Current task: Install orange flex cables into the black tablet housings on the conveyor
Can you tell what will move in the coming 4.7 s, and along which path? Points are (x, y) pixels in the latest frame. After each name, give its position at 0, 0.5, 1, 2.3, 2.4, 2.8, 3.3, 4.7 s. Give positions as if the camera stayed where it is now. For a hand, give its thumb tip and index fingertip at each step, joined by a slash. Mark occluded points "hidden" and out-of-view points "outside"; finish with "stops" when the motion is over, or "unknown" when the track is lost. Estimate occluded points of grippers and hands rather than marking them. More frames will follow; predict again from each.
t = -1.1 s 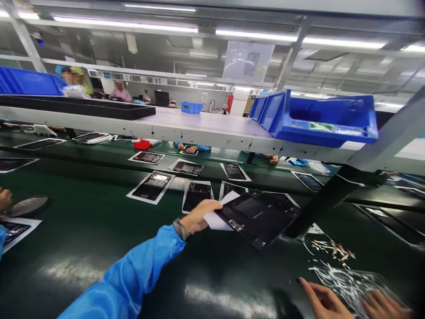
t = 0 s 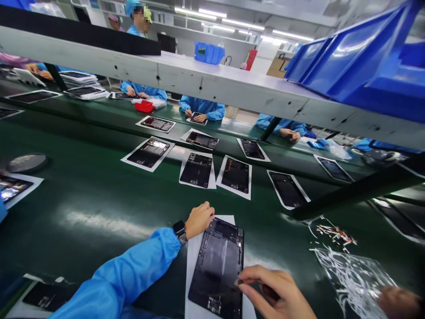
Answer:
orange flex cable: (235, 283) (218, 242) (201, 239) (202, 245) (202, 245) (200, 246) (201, 242) (204, 246)
left hand: (213, 215)/(213, 215) (214, 258)/(213, 242) (198, 252)/(200, 251) (201, 262)/(204, 259) (201, 263)/(204, 260) (200, 263)/(204, 260) (202, 267)/(205, 257) (194, 269)/(202, 244)
right hand: (241, 284)/(238, 281) (216, 238)/(215, 243) (201, 226)/(201, 224) (203, 228)/(207, 221) (202, 228)/(207, 220) (202, 228)/(208, 220) (212, 224)/(210, 223) (200, 264)/(196, 266)

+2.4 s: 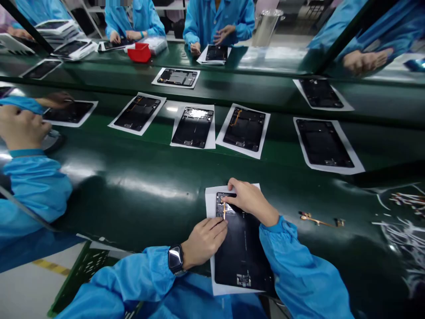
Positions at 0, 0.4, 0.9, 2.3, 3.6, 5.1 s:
orange flex cable: (224, 212) (227, 210) (229, 208) (211, 218) (210, 227) (210, 109)
left hand: (225, 235)/(228, 230) (224, 234)/(229, 230) (226, 238)/(229, 228) (218, 239)/(226, 217) (220, 222)/(224, 206) unknown
right hand: (225, 199)/(230, 190) (224, 199)/(231, 190) (236, 195)/(233, 194) (224, 236)/(220, 237) (235, 230)/(230, 227) unknown

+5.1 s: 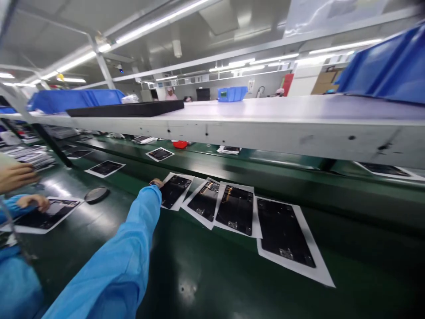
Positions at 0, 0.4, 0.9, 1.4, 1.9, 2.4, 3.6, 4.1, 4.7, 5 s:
black tablet housing: hidden (165, 190) (172, 194) outside outside outside outside stops
white paper sheet: hidden (166, 192) (168, 180) outside outside outside stops

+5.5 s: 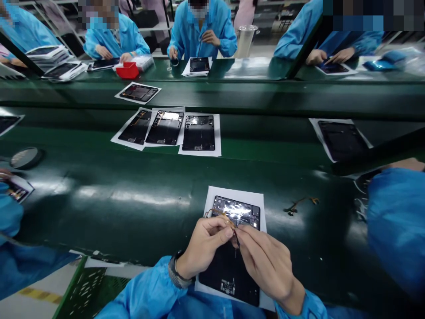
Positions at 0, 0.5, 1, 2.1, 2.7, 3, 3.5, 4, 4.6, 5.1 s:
orange flex cable: (228, 222) (229, 221) (228, 220) (249, 231) (220, 211) stops
left hand: (233, 229)/(235, 236) (236, 230)/(236, 236) (234, 230)/(235, 233) (238, 255)/(228, 225) (212, 227)/(218, 221) (213, 227)/(219, 222) (216, 231)/(221, 225) (216, 232)/(221, 228) (216, 236)/(220, 232) (217, 238)/(221, 235)
right hand: (241, 241)/(237, 233) (244, 237)/(238, 231) (243, 240)/(237, 231) (258, 240)/(254, 235) (223, 199)/(221, 204) (222, 200)/(221, 202) (220, 200)/(225, 200) (221, 204)/(226, 198) stops

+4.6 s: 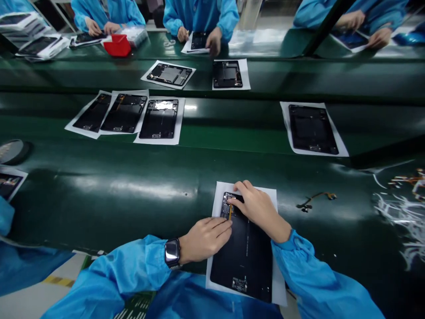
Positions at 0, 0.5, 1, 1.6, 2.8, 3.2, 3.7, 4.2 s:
left hand: (227, 236)/(231, 231) (228, 238)/(231, 233) (228, 239)/(230, 232) (221, 244)/(225, 234) (220, 244)/(228, 215) (220, 245)/(227, 215) (220, 243)/(227, 214) (235, 194)/(234, 187)
right hand: (231, 199)/(235, 192) (231, 199)/(235, 191) (233, 197)/(236, 191) (258, 247)/(253, 240) (226, 242)/(221, 236) (228, 239)/(225, 236) (224, 240)/(221, 236) (224, 239)/(223, 242)

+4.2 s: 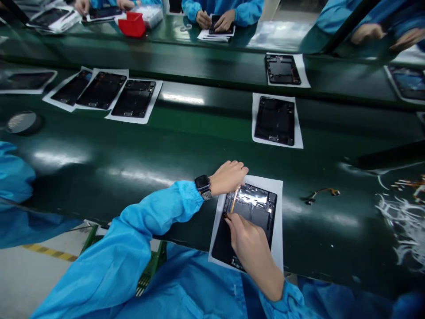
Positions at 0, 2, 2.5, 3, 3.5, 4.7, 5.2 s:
black tablet housing: (244, 228) (184, 105) stops
black tablet housing: (134, 98) (184, 150) (237, 213) (238, 211) (243, 214) stops
white paper sheet: (246, 225) (185, 106) stops
white paper sheet: (136, 101) (182, 158) (233, 215) (235, 214) (240, 217) stops
orange flex cable: (234, 201) (176, 94) stops
orange flex cable: (321, 191) (322, 190) (321, 197) (310, 207) (246, 205) (226, 184) (225, 186)
left hand: (243, 182)/(242, 176) (194, 185)/(192, 179) (258, 212)/(248, 208) (235, 168)/(231, 166) (255, 224)/(251, 215) (221, 199)/(229, 193) (225, 199)/(230, 194)
right hand: (231, 221)/(228, 224) (313, 199)/(312, 197) (321, 203)/(314, 203) (343, 232)/(330, 221) (250, 195)/(249, 197) (224, 173)/(227, 169) (224, 175)/(228, 170)

